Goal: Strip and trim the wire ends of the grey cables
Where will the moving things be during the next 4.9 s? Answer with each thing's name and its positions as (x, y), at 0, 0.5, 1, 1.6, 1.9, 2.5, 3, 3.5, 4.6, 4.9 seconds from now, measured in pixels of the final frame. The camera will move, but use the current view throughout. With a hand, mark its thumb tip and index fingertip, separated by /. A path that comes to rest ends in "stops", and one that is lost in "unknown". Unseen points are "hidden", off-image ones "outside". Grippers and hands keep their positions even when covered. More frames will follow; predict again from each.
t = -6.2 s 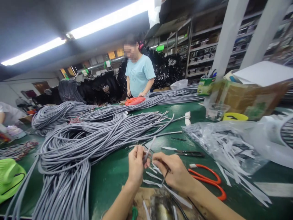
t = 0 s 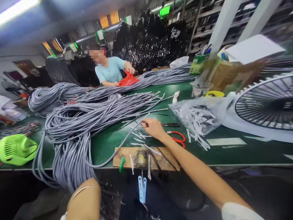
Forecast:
grey cable: (136, 126) (135, 128) (134, 122) (137, 114) (139, 114) (136, 119) (139, 123) (139, 120) (136, 116) (137, 115)
thin dark blade tool: (145, 123) (145, 124) (141, 123) (146, 122) (154, 112) (155, 113) (156, 120) (154, 119) (149, 113) hidden
right hand: (143, 123)/(142, 125) (144, 124)/(142, 126) (139, 123)/(137, 127) (139, 121)/(137, 125) (147, 111)/(145, 115) (146, 110)/(146, 115) (145, 116)/(148, 126) (145, 114)/(152, 124) (143, 112)/(143, 122) (140, 117)/(141, 128)

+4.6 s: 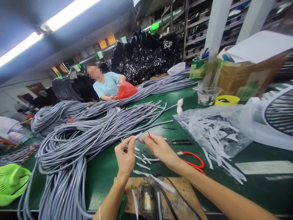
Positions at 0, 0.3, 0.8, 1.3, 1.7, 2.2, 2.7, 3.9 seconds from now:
grey cable: (134, 140) (135, 139) (137, 140) (140, 142) (141, 143) (138, 144) (132, 143) (136, 145)
thin dark blade tool: (150, 136) hidden hidden hidden (144, 136) (148, 143) (152, 150) (153, 148)
left hand: (134, 138)/(138, 139) (134, 138)/(138, 138) (136, 139)/(139, 137) (140, 144)/(144, 138) (140, 144)/(143, 139) (137, 145)/(140, 143) (134, 140)/(136, 137) (137, 143)/(140, 144)
right hand: (141, 136)/(144, 147) (138, 142)/(142, 156) (139, 142)/(143, 154) (143, 138)/(148, 149) (142, 134)/(149, 147) (143, 146)/(139, 150) (142, 144)/(143, 154) (144, 141)/(146, 153)

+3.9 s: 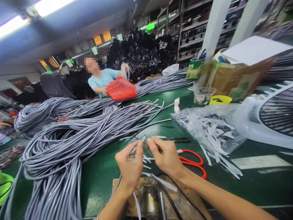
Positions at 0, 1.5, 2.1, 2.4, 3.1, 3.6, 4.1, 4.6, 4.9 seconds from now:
grey cable: (139, 144) (152, 154) (139, 145) (139, 152) (134, 148) (142, 150) (132, 142) (136, 143) (134, 143)
thin dark blade tool: (158, 147) hidden (158, 142) (154, 139) (158, 139) (165, 132) (160, 135) (156, 143) (153, 148)
left hand: (140, 143)/(142, 143) (149, 150)/(151, 149) (141, 143)/(143, 147) (144, 149)/(148, 153) (136, 144)/(142, 154) (147, 151)/(152, 148) (133, 140)/(136, 140) (140, 144)/(141, 142) (136, 142)/(137, 138)
right hand: (148, 140)/(149, 152) (160, 128)/(158, 139) (147, 139)/(143, 141) (145, 145)/(152, 152) (146, 139)/(149, 147) (153, 130)/(158, 139) (147, 136)/(146, 127) (142, 141)/(142, 147) (139, 146)/(142, 156)

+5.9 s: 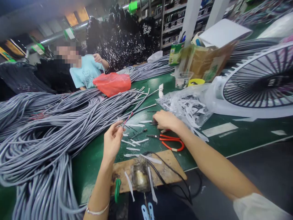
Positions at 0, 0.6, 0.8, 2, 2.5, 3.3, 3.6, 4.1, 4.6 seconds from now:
grey cable: (122, 125) (119, 128) (119, 129) (128, 133) (128, 131) (122, 131) (120, 133) (127, 130) (123, 128)
black thread snips: (155, 122) (129, 126) (129, 127) (143, 121) (142, 128) (140, 126) (141, 121) (151, 111) (148, 122)
left hand: (125, 126)/(123, 122) (120, 125)/(120, 131) (122, 125)/(121, 132) (132, 134)/(131, 135) (131, 130)/(131, 138) (124, 129)/(125, 131) (121, 126)/(121, 132) (130, 131)/(128, 130) (127, 130)/(124, 128)
right hand: (156, 125)/(152, 124) (134, 122)/(130, 126) (129, 129)/(128, 127) (132, 122)/(139, 130) (133, 125)/(138, 135) (130, 130)/(134, 136) (132, 124)/(135, 129) (143, 111)/(142, 117) (150, 126)/(148, 125)

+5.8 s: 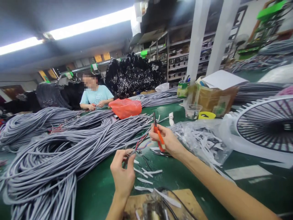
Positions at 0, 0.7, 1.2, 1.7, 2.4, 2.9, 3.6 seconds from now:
grey cable: (132, 153) (139, 154) (136, 155) (134, 154) (139, 156) stops
red-handled scissors: (158, 133) (167, 159) (172, 140) (161, 154) (159, 161) (157, 165) (164, 154)
left hand: (132, 154)/(133, 153) (138, 155)/(140, 156) (137, 155)/(138, 155) (135, 155)/(135, 155) (139, 156)/(143, 157) (140, 157)/(144, 157) (142, 160)/(144, 162)
right hand: (149, 137)/(154, 136) (154, 155)/(161, 157) (158, 139)/(163, 143) (151, 149)/(160, 155) (149, 156)/(155, 158) (150, 159)/(151, 158) (155, 146)/(164, 156)

